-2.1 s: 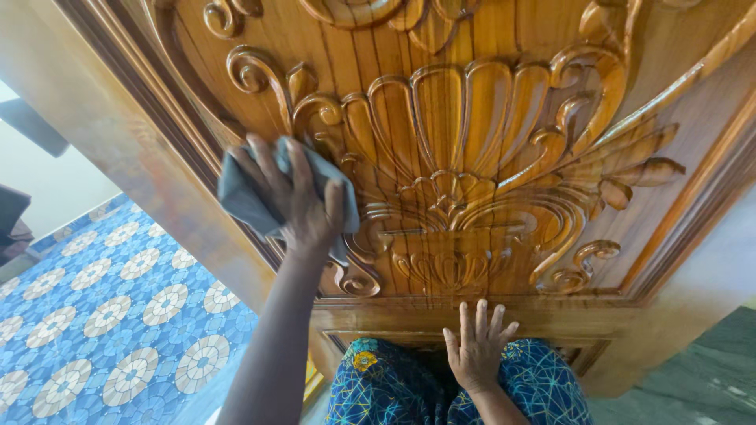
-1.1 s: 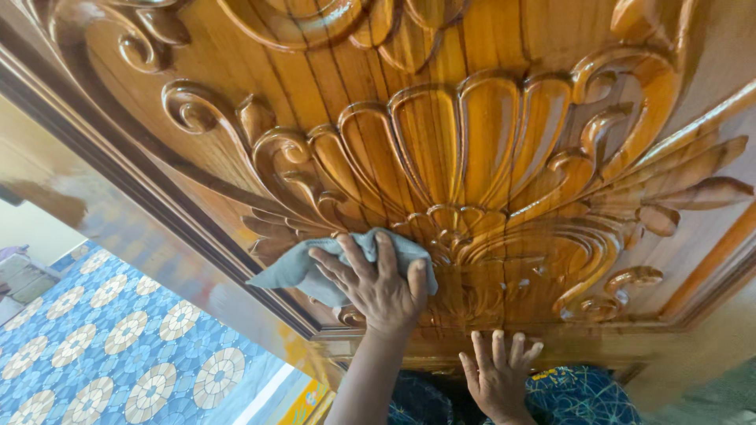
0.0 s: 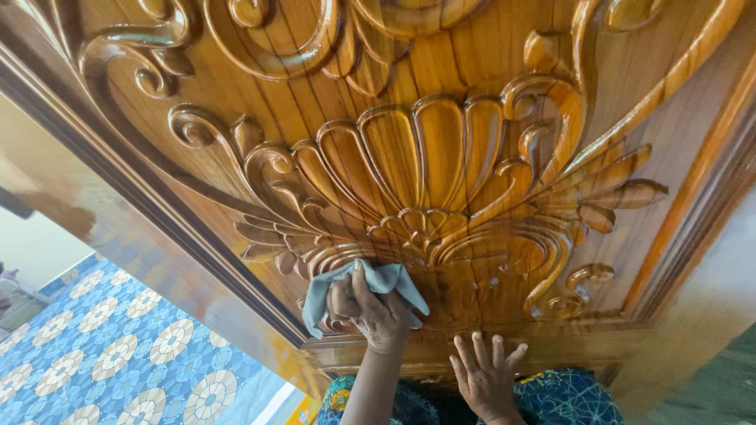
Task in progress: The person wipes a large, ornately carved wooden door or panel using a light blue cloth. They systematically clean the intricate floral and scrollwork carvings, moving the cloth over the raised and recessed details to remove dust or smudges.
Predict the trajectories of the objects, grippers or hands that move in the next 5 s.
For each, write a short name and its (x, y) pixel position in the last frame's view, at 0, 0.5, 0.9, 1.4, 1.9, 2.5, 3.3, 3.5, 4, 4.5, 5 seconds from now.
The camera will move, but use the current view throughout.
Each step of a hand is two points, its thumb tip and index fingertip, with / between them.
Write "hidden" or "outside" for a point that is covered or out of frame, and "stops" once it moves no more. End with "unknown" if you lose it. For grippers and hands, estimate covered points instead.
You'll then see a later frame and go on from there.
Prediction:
light blue cloth: (360, 289) (372, 291) (352, 298) (418, 308) (427, 298) (495, 273) (441, 278) (398, 313) (410, 320) (549, 284) (544, 294)
left hand: (379, 281)/(355, 266) (407, 288)/(400, 269) (391, 291)/(369, 273) (459, 318)/(463, 292) (439, 344)/(420, 295) (340, 314)/(301, 289) (347, 329)/(306, 315) (346, 329)/(309, 317) (339, 319)/(303, 308) (342, 318)/(310, 302) (343, 317)/(311, 300)
right hand: (452, 361)/(456, 340) (453, 359)/(457, 338) (452, 360)/(458, 339) (456, 366)/(464, 344) (409, 329)/(425, 291) (458, 277)/(495, 243) (409, 278)/(423, 250) (366, 323)/(367, 295) (380, 325)/(373, 308) (515, 269)/(552, 251) (508, 284)/(550, 270)

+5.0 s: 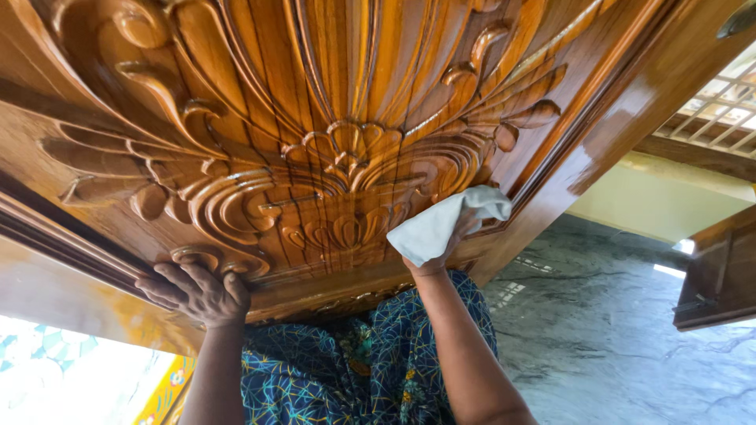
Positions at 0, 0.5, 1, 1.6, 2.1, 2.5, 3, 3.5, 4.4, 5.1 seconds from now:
light blue cloth: (446, 221) (421, 256) (456, 219) (491, 223) (445, 249) (348, 276) (394, 220) (391, 185) (278, 284) (300, 300)
left hand: (231, 273)/(182, 259) (231, 277)/(180, 262) (228, 278)/(173, 266) (234, 279)/(184, 267) (236, 278)/(186, 264) (238, 276)/(189, 262) (238, 273)/(198, 259) (241, 280)/(202, 265) (241, 282)/(206, 269) (290, 349)/(285, 346)
right hand: (413, 215)/(453, 198) (396, 254)/(425, 234) (419, 219)/(439, 205) (451, 218)/(460, 206) (414, 250)/(432, 240) (320, 291)/(329, 261) (362, 209)/(386, 179) (358, 186)/(370, 164) (259, 298)/(259, 266) (286, 332)/(283, 293)

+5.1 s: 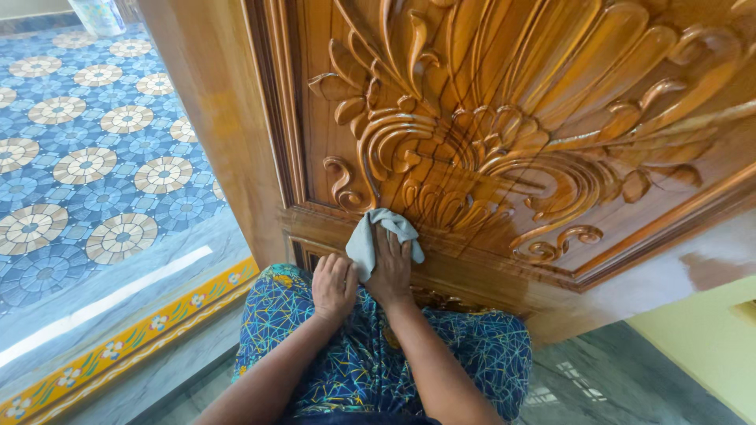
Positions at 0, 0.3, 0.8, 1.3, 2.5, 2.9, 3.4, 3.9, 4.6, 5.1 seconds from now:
light blue cloth: (382, 236) (382, 235) (368, 226) (337, 211) (333, 195) (332, 209) (326, 217) (327, 111) (323, 84) (317, 151)
left hand: (356, 267)/(352, 264) (374, 255)/(372, 257) (359, 247)/(363, 244) (336, 216)/(329, 201) (364, 193)/(347, 175) (362, 210)/(356, 198) (354, 226)/(344, 209) (374, 124)/(364, 103) (370, 100)/(344, 65) (355, 154)/(351, 146)
right hand: (358, 255)/(373, 223) (365, 253)/(371, 226) (377, 233)/(370, 224) (357, 250)/(354, 236) (445, 200)/(485, 184) stops

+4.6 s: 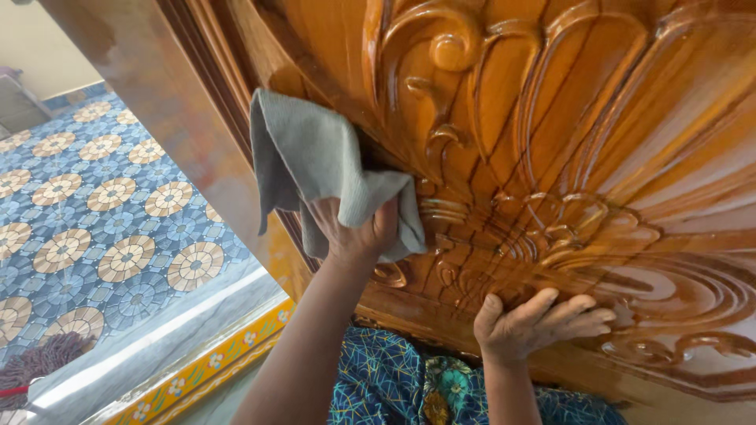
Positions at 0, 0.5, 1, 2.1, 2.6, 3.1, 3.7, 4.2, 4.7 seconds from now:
light blue cloth: (331, 171) (343, 227) (373, 269) hidden (295, 91) (338, 186) (373, 241) (401, 42) (468, 60)
left hand: (391, 184)/(357, 146) (387, 228)/(382, 220) (409, 286)/(394, 257) unknown
right hand: (496, 300)/(555, 289) (500, 301)/(558, 293) (505, 303)/(562, 295) (504, 306)/(561, 299) (494, 306)/(547, 296) (496, 308)/(551, 298) (504, 315)/(556, 308) (501, 315)/(552, 308) (490, 315)/(538, 304)

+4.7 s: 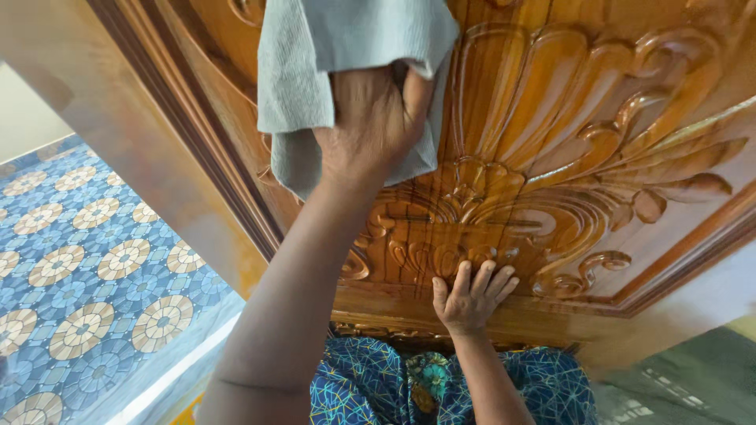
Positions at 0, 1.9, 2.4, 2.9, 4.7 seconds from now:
light blue cloth: (352, 77) hidden (574, 92) (477, 205) hidden
left hand: (429, 53)/(401, 36) (383, 168)/(347, 116) (392, 180)/(363, 134) (393, 181)/(369, 139) (377, 244)/(355, 212)

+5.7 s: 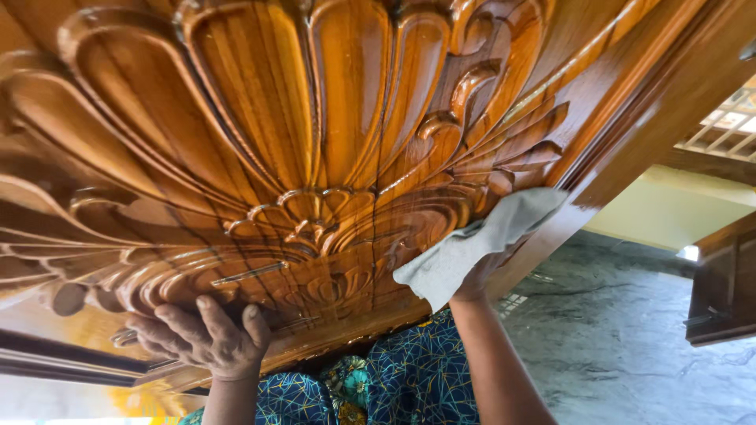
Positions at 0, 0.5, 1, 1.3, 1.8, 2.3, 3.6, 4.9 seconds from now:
light blue cloth: (478, 242) (447, 272) (410, 302) (374, 326) (363, 330) (312, 327) hidden (224, 327)
left hand: (250, 312)/(200, 295) (258, 306)/(213, 287) (291, 335)/(236, 308) (414, 393)/(395, 383) (355, 372)/(339, 359) (325, 352)/(312, 316) unknown
right hand: (438, 238)/(471, 215) (420, 264)/(452, 242) (388, 301)/(407, 284) (355, 347)/(384, 314) (332, 343)/(348, 306) (332, 356)/(352, 310) (380, 311)/(401, 280) (377, 309)/(396, 278)

